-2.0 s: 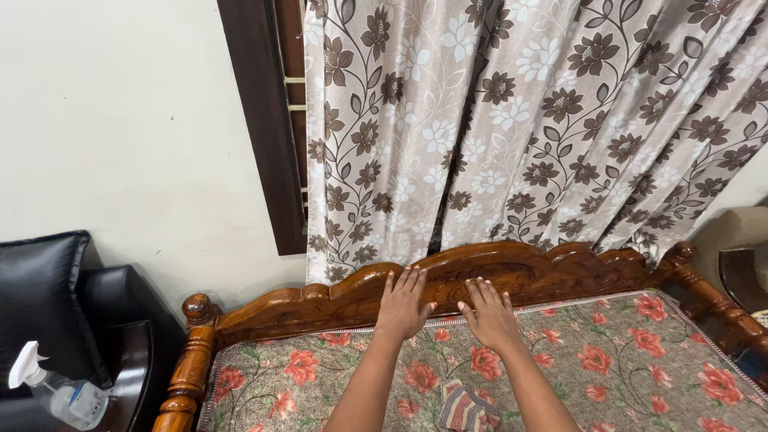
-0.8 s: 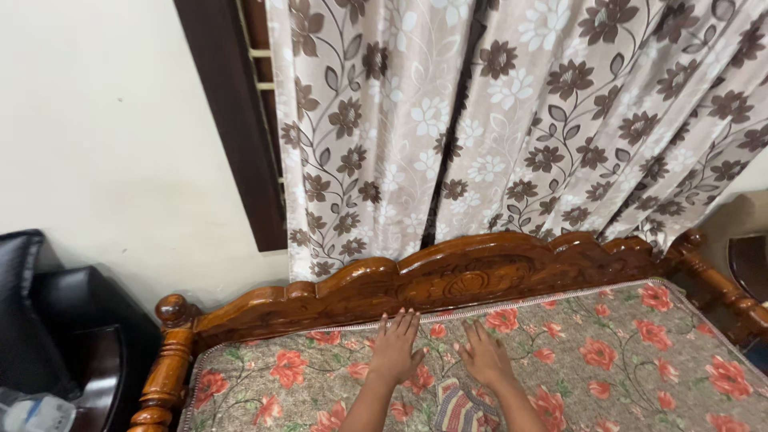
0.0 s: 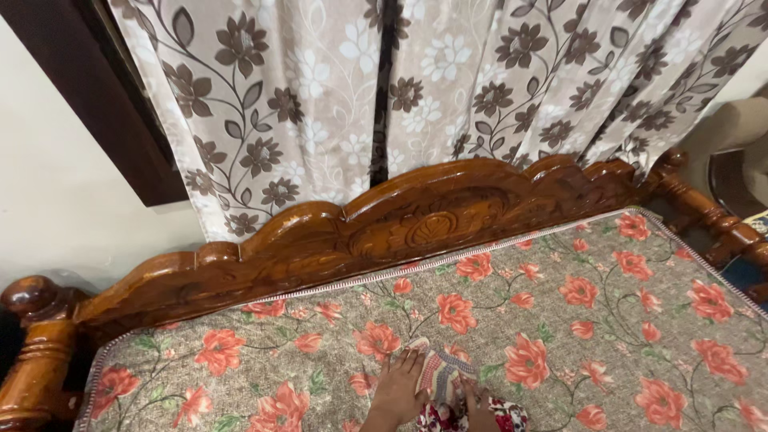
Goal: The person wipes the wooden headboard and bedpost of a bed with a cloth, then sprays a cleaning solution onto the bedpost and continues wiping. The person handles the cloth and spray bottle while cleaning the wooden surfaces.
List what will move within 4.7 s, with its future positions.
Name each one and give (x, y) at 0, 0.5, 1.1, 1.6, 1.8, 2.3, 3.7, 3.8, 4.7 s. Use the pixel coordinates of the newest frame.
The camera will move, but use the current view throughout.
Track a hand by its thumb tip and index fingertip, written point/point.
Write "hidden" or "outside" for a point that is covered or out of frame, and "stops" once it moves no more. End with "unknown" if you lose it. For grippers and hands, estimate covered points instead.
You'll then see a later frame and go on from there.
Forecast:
striped cleaning cloth: (440, 372) (420, 351) (432, 285) (408, 194) (402, 169) (357, 244) (470, 146) (490, 150) (483, 157)
left hand: (425, 394)/(419, 356) (412, 398)/(390, 351) (357, 288)/(351, 256) (308, 241)/(299, 213) (304, 241)/(298, 219) (304, 242)/(304, 219) (416, 198)/(414, 172) stops
right hand: (458, 417)/(462, 371) (416, 364)/(425, 351) (440, 271)/(455, 265) (424, 196)/(440, 171) (399, 201)/(408, 185) (399, 242)/(396, 232) (444, 183)/(441, 179) (476, 177)/(471, 173) (460, 179)/(456, 177)

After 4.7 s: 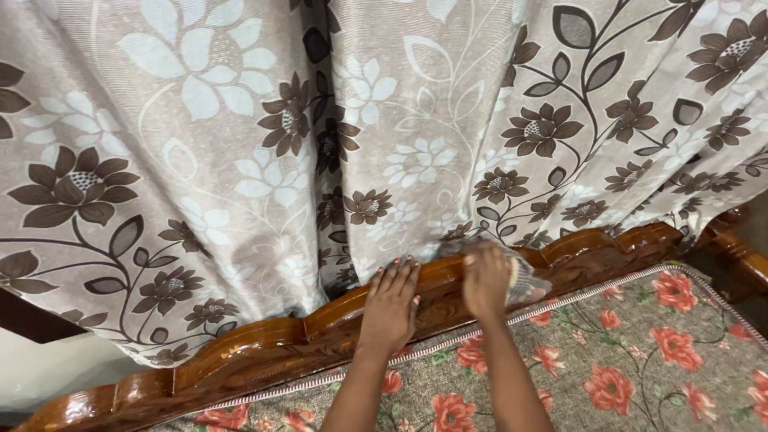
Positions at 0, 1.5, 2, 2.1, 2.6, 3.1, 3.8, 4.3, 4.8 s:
striped cleaning cloth: (510, 269) (609, 245) (581, 240) (589, 248) (570, 221) (612, 243) (587, 235) (621, 249) (667, 272)
left hand: (416, 298)/(414, 262) (539, 285)/(540, 251) (557, 269)/(539, 231) (561, 273)/(541, 232) (606, 256)/(598, 230) (573, 251)/(566, 227) (570, 249)/(565, 226) (564, 259)/(563, 234) (607, 259)/(631, 236)
right hand: (474, 261)/(469, 251) (623, 243)/(620, 232) (593, 256)/(587, 221) (601, 266)/(598, 230) (580, 250)/(576, 234) (602, 256)/(596, 235) (603, 267)/(592, 239) (614, 272)/(622, 244) (661, 263)/(673, 248)

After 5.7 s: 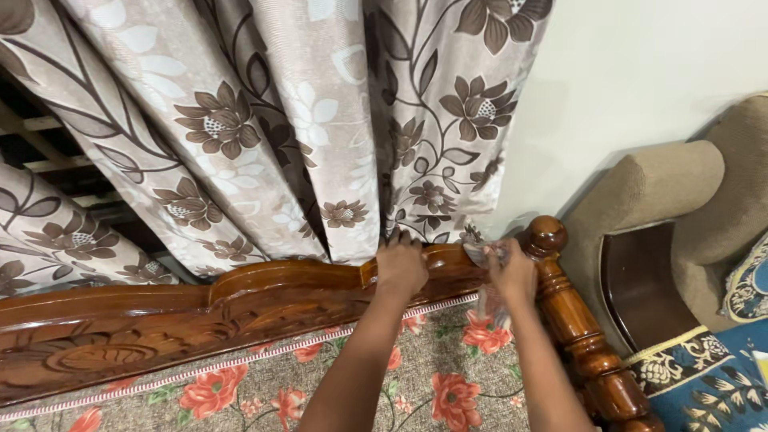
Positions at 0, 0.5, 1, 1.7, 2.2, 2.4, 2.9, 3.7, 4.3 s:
striped cleaning cloth: (484, 262) (432, 256) (488, 258) (498, 278) (521, 262) (502, 279) (507, 229) (567, 340) (539, 314)
left hand: (424, 256)/(414, 237) (408, 272)/(404, 237) (426, 278)/(433, 247) (442, 271)/(449, 247) (435, 268)/(444, 243) (436, 268)/(445, 242) (435, 269)/(445, 244) (431, 276)/(445, 246) (509, 356)/(510, 314)
right hand: (491, 250)/(498, 243) (441, 270)/(438, 250) (481, 274)/(484, 253) (518, 291)/(520, 281) (501, 293)/(521, 268) (508, 318)/(510, 293) (503, 236)/(520, 210) (550, 363)/(566, 358) (520, 323)/(560, 315)

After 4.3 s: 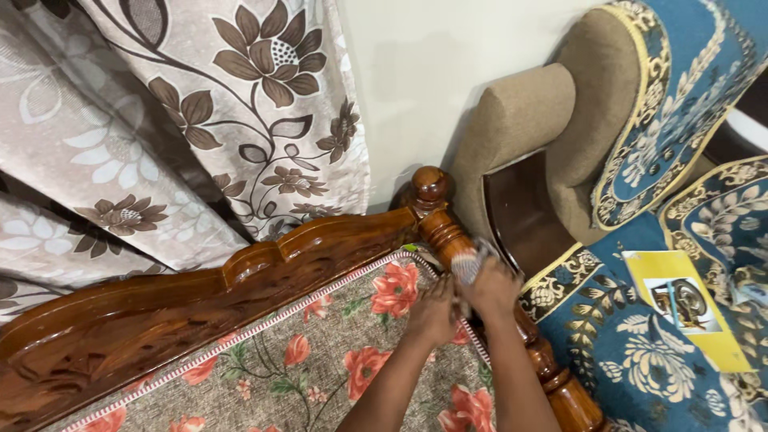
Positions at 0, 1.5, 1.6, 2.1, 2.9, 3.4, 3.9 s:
striped cleaning cloth: (473, 266) (477, 295) (473, 282) (489, 283) (458, 256) (449, 241) (399, 224)
left hand: (452, 315)/(446, 273) (466, 291)/(458, 262) (467, 285)/(458, 262) (461, 305)/(438, 267) (367, 248)/(376, 215) (337, 244)/(363, 217) (350, 251)/(362, 217)
right hand: (457, 280)/(492, 262) (474, 289)/(494, 273) (473, 280)/(490, 271) (472, 316)/(481, 292) (450, 270)/(477, 239) (433, 257)/(450, 232) (392, 234)/(415, 211)

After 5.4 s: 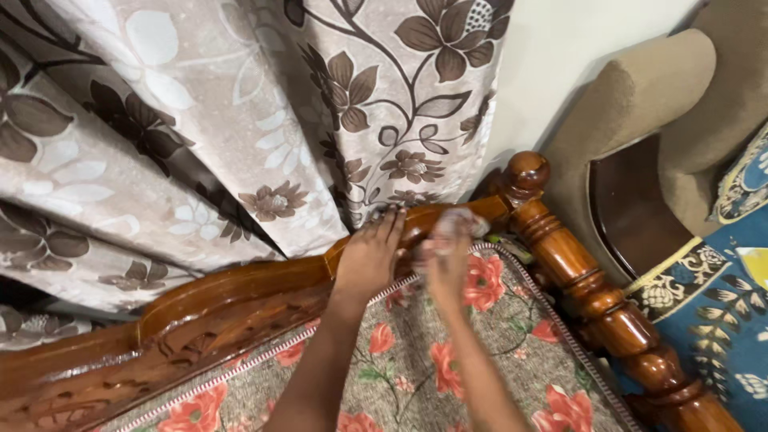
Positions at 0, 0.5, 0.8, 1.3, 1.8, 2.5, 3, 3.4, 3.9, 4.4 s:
striped cleaning cloth: (454, 230) (483, 217) (410, 259) (420, 255) (407, 264) (331, 302) (363, 263) (302, 273) (286, 270) (357, 275)
left hand: (399, 250)/(397, 211) (400, 252)/(397, 216) (399, 248)/(400, 212) (371, 268)/(393, 233) (369, 276)/(391, 237) (374, 294)/(393, 239) (253, 299)/(238, 258) (238, 303)/(232, 261) (237, 302)/(233, 263) (245, 306)/(234, 267)
right hand: (431, 242)/(458, 221) (477, 218)/(498, 208) (398, 257)/(386, 249) (403, 255)/(426, 245) (374, 274)/(390, 256) (364, 293)/(373, 271) (349, 278)/(351, 254) (302, 284)/(296, 261) (280, 300)/(265, 275) (347, 274)/(349, 251)

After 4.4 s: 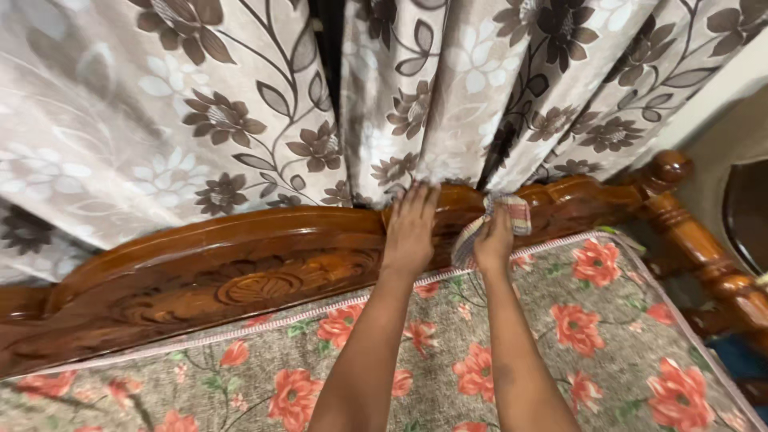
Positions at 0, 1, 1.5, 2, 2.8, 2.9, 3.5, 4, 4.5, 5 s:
striped cleaning cloth: (498, 222) (393, 226) (349, 219) (361, 223) (314, 215) (278, 229) (310, 221) (182, 260) (151, 292) (32, 310)
left hand: (431, 217)/(435, 183) (341, 245)/(355, 207) (281, 243)/(271, 206) (191, 268)/(176, 234) (141, 282)/(134, 250) (146, 280)/(138, 248) (154, 282)/(139, 249) (158, 288)/(146, 254) (10, 330)/outside (3, 338)/(25, 307)
right hand: (489, 220)/(495, 200) (385, 247)/(379, 216) (324, 245)/(315, 210) (366, 232)/(382, 206) (309, 247)/(310, 208) (270, 260)/(260, 220) (308, 250)/(303, 213) (189, 297)/(169, 266) (153, 311)/(145, 267) (62, 350)/(31, 314)

